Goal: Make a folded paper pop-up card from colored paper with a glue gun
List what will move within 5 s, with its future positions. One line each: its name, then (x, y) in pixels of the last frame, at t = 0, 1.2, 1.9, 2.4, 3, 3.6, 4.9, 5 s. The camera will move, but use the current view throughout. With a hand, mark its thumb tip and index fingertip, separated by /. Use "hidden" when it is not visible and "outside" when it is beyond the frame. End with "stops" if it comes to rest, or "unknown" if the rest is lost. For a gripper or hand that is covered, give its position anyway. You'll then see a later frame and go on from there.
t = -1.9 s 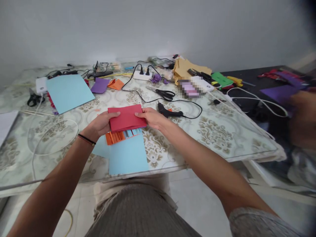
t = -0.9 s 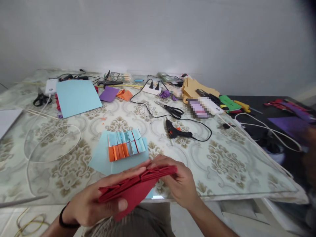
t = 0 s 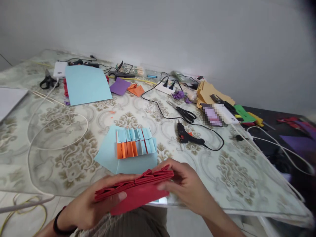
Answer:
red folded paper piece with purple insert: (136, 191) (141, 139) (140, 136) (144, 133) stops
blue and orange folded paper piece: (135, 144) hidden hidden (134, 151) (141, 156) hidden (164, 149) (163, 147)
left hand: (124, 194)/(135, 177) (132, 137)/(135, 135) (135, 140)/(132, 137) (137, 137)/(129, 130) (139, 138)/(132, 132) (133, 139)/(128, 123) (139, 136)/(141, 121) (139, 137)/(142, 121)

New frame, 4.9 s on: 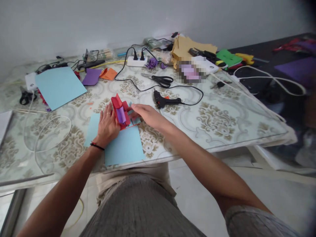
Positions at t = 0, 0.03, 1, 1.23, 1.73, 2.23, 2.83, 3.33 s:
blue and orange folded paper piece: (135, 119) (134, 119) (130, 109) (130, 109) (132, 107) hidden hidden hidden
right hand: (128, 104)/(127, 114) (127, 106)/(127, 114) (128, 125)/(126, 122) (127, 126)/(126, 123) (128, 119)/(128, 122) (129, 120)/(126, 112) (131, 122)/(124, 109) (128, 126)/(121, 104)

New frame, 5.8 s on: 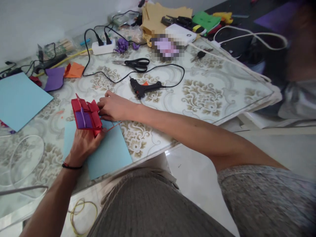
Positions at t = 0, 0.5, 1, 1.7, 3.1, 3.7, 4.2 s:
red folded paper piece with purple insert: (87, 117) (90, 115) (91, 116) (97, 115) (103, 116) (106, 116) (107, 116)
blue and orange folded paper piece: (108, 123) (109, 122) (111, 121) (113, 121) (117, 120) hidden hidden
left hand: (104, 128)/(102, 120) (106, 128)/(101, 114) (106, 128)/(101, 118) (106, 129)/(94, 108) (108, 128)/(98, 109) (109, 127)/(102, 110) (109, 127)/(107, 111)
right hand: (100, 116)/(105, 117) (101, 113)/(101, 115) (92, 107)/(101, 113) (102, 112)/(101, 117) (105, 114)/(106, 114) (107, 116)/(109, 107) (110, 112)/(111, 108)

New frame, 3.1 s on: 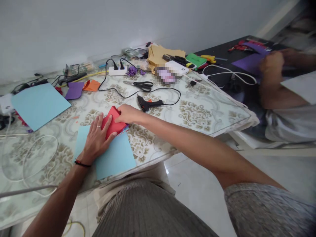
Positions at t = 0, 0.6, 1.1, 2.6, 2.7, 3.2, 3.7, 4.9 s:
red folded paper piece with purple insert: (114, 122) (116, 123) (117, 124) (112, 128) (112, 128) (110, 131) (112, 127) (113, 159)
blue and orange folded paper piece: (125, 128) hidden hidden hidden hidden hidden (112, 117) (112, 155)
left hand: (117, 133)/(110, 117) (117, 132)/(113, 118) (118, 132)/(117, 119) (115, 134)/(117, 123) (114, 134)/(117, 123) (109, 135)/(103, 124) (104, 133)/(102, 127) (108, 164)/(112, 151)
right hand: (116, 121)/(117, 121) (117, 124)/(119, 116) (119, 120)/(120, 117) (118, 127)/(115, 116) (118, 127)/(115, 116) (118, 128)/(114, 117) (121, 125)/(119, 108) (120, 150)/(120, 149)

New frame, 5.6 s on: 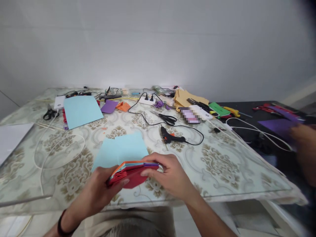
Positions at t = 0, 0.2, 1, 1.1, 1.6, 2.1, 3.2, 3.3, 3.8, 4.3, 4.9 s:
red folded paper piece with purple insert: (132, 176) (127, 181) (92, 164) (94, 162) (105, 165) (110, 151) (114, 156) (113, 157) (116, 155) (130, 181) (127, 168)
blue and orange folded paper piece: (131, 165) (124, 168) hidden hidden hidden hidden hidden hidden hidden (128, 173) (126, 162)
light blue rectangular paper sheet: (131, 147) (131, 147) (136, 175) (138, 171) (139, 164) (133, 173) (144, 168) (144, 168) (122, 180) (138, 160) (128, 179)
left hand: (125, 179)/(125, 183) (127, 187)/(128, 181) (95, 159)/(95, 156) (97, 157)/(97, 154) (121, 168)/(122, 166) (120, 171)/(122, 174) (113, 164)/(117, 156) (114, 165)/(117, 157) (111, 174)/(113, 160) (115, 181)/(125, 170) (115, 171)/(122, 164)
right hand: (138, 168)/(138, 167) (131, 172)/(131, 172) (152, 196)/(139, 194) (163, 183)/(155, 185) (153, 147)/(154, 147) (148, 156)/(154, 142) (119, 178)/(114, 155) (118, 180)/(113, 156) (131, 170)/(131, 146) (135, 180)/(134, 161) (132, 166)/(142, 161)

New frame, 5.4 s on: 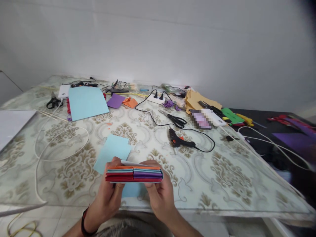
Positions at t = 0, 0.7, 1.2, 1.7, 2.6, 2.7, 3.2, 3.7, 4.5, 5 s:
red folded paper piece with purple insert: (134, 177) (139, 180) (116, 156) (130, 163) (164, 178) (157, 167) (131, 178) (125, 196) (131, 189) (134, 203)
blue and orange folded paper piece: (133, 169) (137, 174) (116, 152) hidden hidden hidden (130, 173) (126, 190) (131, 184) (133, 197)
light blue rectangular paper sheet: (133, 189) (133, 188) (133, 167) (141, 179) (130, 168) (126, 165) (120, 168) (117, 184) (119, 181) (130, 189)
left hand: (123, 175)/(128, 166) (123, 177)/(130, 173) (117, 166)/(121, 159) (129, 184)/(124, 180) (128, 175)/(126, 182) (123, 172)/(123, 173) (124, 176)/(125, 167) (130, 192)/(133, 185) (134, 189)/(135, 185) (132, 206)/(140, 188)
right hand: (146, 177)/(139, 170) (142, 175)/(143, 171) (136, 174)/(142, 167) (155, 179)/(158, 172) (142, 177)/(146, 176) (139, 173)/(144, 174) (140, 180)/(140, 182) (133, 210)/(133, 189) (135, 200)/(137, 183) (140, 225)/(139, 187)

